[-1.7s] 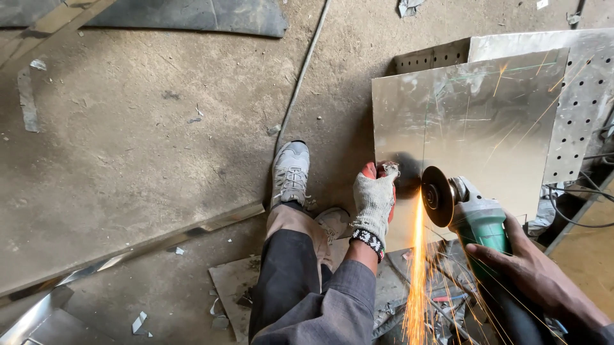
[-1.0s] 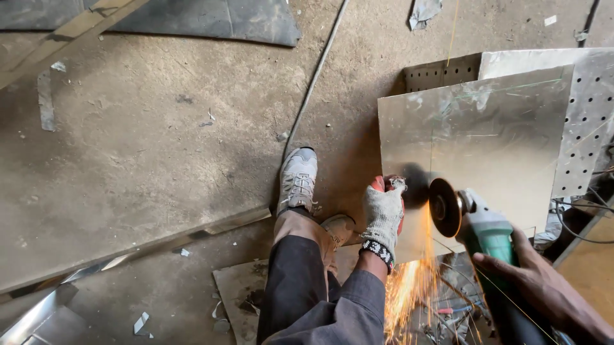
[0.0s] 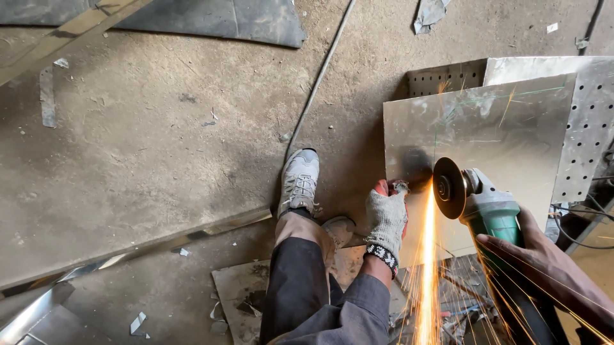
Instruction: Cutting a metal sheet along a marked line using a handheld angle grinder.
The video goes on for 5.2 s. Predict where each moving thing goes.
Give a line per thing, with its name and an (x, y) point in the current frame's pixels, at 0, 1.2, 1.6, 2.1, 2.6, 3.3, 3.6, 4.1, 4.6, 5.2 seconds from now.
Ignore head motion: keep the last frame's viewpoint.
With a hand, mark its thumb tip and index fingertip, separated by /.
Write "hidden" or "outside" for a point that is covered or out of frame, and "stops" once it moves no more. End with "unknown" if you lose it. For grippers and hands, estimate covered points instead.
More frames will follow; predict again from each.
green and black angle grinder: (499, 235) (489, 256) (493, 247) (491, 237) (495, 222) (496, 205) (495, 200) (495, 188) (492, 228) (490, 223)
left hand: (399, 186)/(396, 192) (399, 187)/(399, 191) (395, 189)/(394, 196) (393, 187)/(393, 194) (396, 189)/(387, 180) (395, 188)/(397, 190) (394, 194)/(398, 189) (396, 193)/(397, 189) (394, 192)/(396, 197) (394, 194)/(398, 188)
right hand: (485, 235)/(493, 203) (471, 252)/(480, 223) (475, 249)/(483, 220) (478, 239)/(478, 213) (480, 223)/(487, 193) (479, 206)/(487, 177) (479, 199)/(486, 175) (480, 193)/(494, 163) (477, 232)/(489, 203) (472, 229)/(477, 202)

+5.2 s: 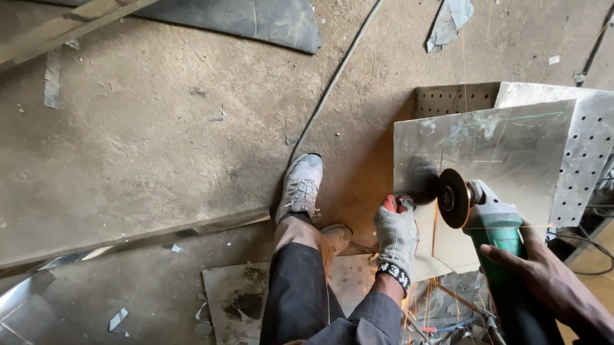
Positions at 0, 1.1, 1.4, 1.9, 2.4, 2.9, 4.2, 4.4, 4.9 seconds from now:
green and black angle grinder: (500, 243) (499, 222) (497, 228) (499, 220) (534, 256) (592, 311) (511, 278) (508, 274) (506, 272)
metal sheet with green marked lines: (481, 189) (477, 189) (478, 189) (478, 188) (487, 167) (509, 131) (508, 193) stops
left hand: (400, 208)/(405, 202) (402, 212)/(404, 204) (401, 215)/(405, 207) (402, 211)/(407, 207) (410, 208)/(408, 216) (392, 184)/(375, 170) (404, 207)/(413, 198) stops
right hand: (484, 248)/(486, 222) (484, 225)/(489, 199) (481, 226)/(489, 202) (485, 220)/(491, 197) (525, 254)/(526, 222) (579, 308)/(579, 271) (499, 278)/(505, 233) (497, 275)/(502, 231) (495, 276)/(496, 235)

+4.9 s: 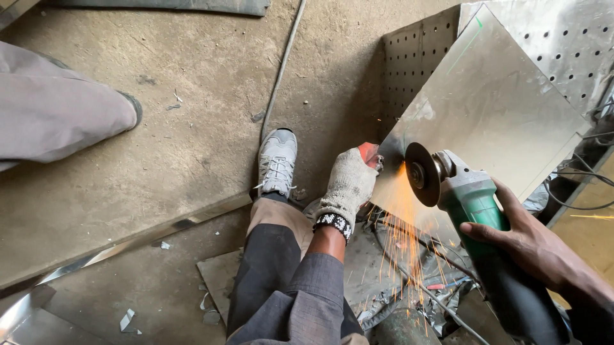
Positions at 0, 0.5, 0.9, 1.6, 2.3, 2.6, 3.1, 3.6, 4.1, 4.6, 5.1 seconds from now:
green and black angle grinder: (480, 218) (479, 214) (479, 205) (477, 193) (477, 209) (473, 209) (474, 227) (470, 198) (468, 193) (469, 195) (467, 187)
metal sheet with green marked lines: (480, 129) (480, 130) (481, 128) (481, 128) (481, 127) (480, 127) (478, 120) stops
left hand: (375, 161)/(381, 151) (378, 161)/(385, 153) (376, 165)/(385, 153) (369, 173)/(388, 153) (371, 166)/(382, 152) (370, 168)/(383, 153) (367, 162)/(377, 149) (370, 168)/(381, 150) stops
right hand: (466, 224)/(468, 180) (466, 216)/(471, 179) (464, 210)/(473, 170) (460, 198)/(466, 161) (461, 214)/(464, 175) (456, 215)/(467, 175) (461, 228)/(467, 187) (453, 203)/(458, 165) (453, 196)/(465, 159) (452, 196)/(462, 158) (447, 192)/(459, 158)

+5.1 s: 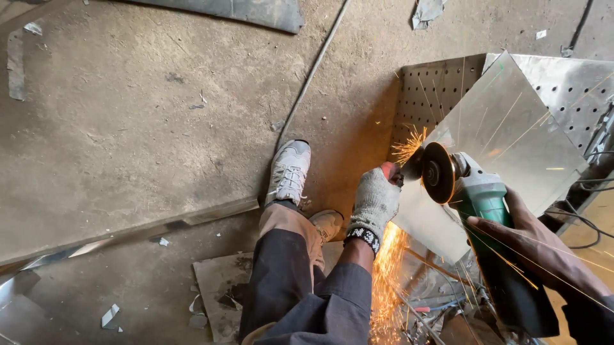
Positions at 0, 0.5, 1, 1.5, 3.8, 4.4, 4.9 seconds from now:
green and black angle grinder: (489, 217) (488, 211) (481, 208) (477, 198) (597, 283) (536, 306) (497, 288)
metal sheet with green marked lines: (491, 156) (492, 151) (491, 146) (493, 144) (606, 148) (501, 169) (501, 158)
left hand: (391, 188)/(403, 173) (392, 186)/(401, 173) (386, 190)/(400, 171) (387, 185)/(402, 171) (544, 19)/(528, 25) (418, 157)/(418, 141) (418, 175)/(409, 178)
right hand: (473, 220)/(481, 189) (473, 211)/(479, 184) (467, 208)/(473, 180) (463, 199)/(472, 171) (603, 307)/(601, 255) (540, 314)/(539, 264) (489, 295)/(499, 243)

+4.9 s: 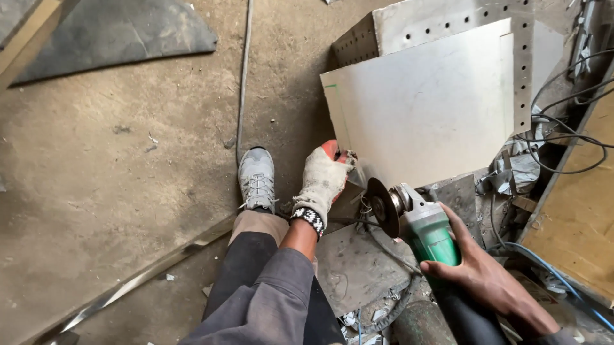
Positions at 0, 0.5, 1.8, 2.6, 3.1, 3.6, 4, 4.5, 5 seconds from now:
green and black angle grinder: (439, 254) (421, 250) (417, 245) (416, 231) (415, 232) (422, 234) (413, 238) (421, 225) (415, 212)
left hand: (346, 154)/(338, 160) (336, 160)/(344, 149) (334, 169)/(336, 148) (337, 159)/(339, 154) (339, 160)/(339, 154) (330, 172)/(337, 155) (330, 169)/(337, 153) (332, 166)/(337, 152) (334, 164)/(338, 150)
right hand: (425, 265)/(440, 202) (408, 260)/(423, 198) (406, 256)/(419, 196) (402, 243)/(417, 188) (402, 243)/(424, 185) (410, 244)/(425, 189) (401, 247)/(413, 195) (409, 234)/(430, 179) (402, 222)/(417, 167)

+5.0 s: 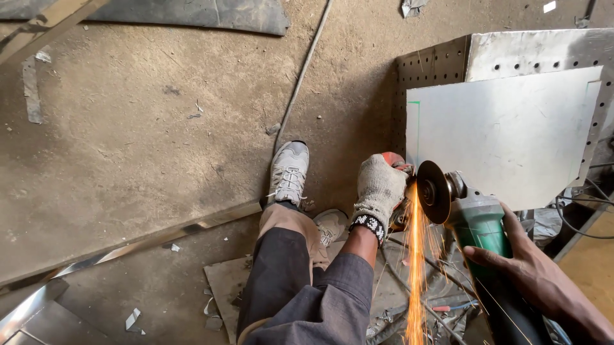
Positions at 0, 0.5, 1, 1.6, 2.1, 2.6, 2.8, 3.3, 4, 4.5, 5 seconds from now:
green and black angle grinder: (485, 240) (485, 232) (481, 247) (488, 228) (483, 235) (488, 219) (489, 211) (488, 203) (487, 211) (480, 219) (497, 221)
left hand: (397, 173)/(401, 160) (398, 169)/(401, 159) (401, 166)/(401, 157) (402, 165)/(401, 157) (405, 165)/(400, 157) (407, 159)/(400, 153) (407, 160)/(400, 153) (409, 156)/(400, 151) (410, 159)/(397, 155) (412, 162)/(397, 158) (412, 138)/(411, 138)
right hand: (473, 247)/(491, 195) (473, 241)/(486, 189) (477, 250)/(497, 200) (473, 235)/(487, 186) (469, 243)/(486, 195) (476, 225)/(490, 175) (478, 219)/(488, 173) (475, 210)/(491, 165) (476, 218)/(489, 169) (467, 224)/(483, 180) (485, 228)/(505, 175)

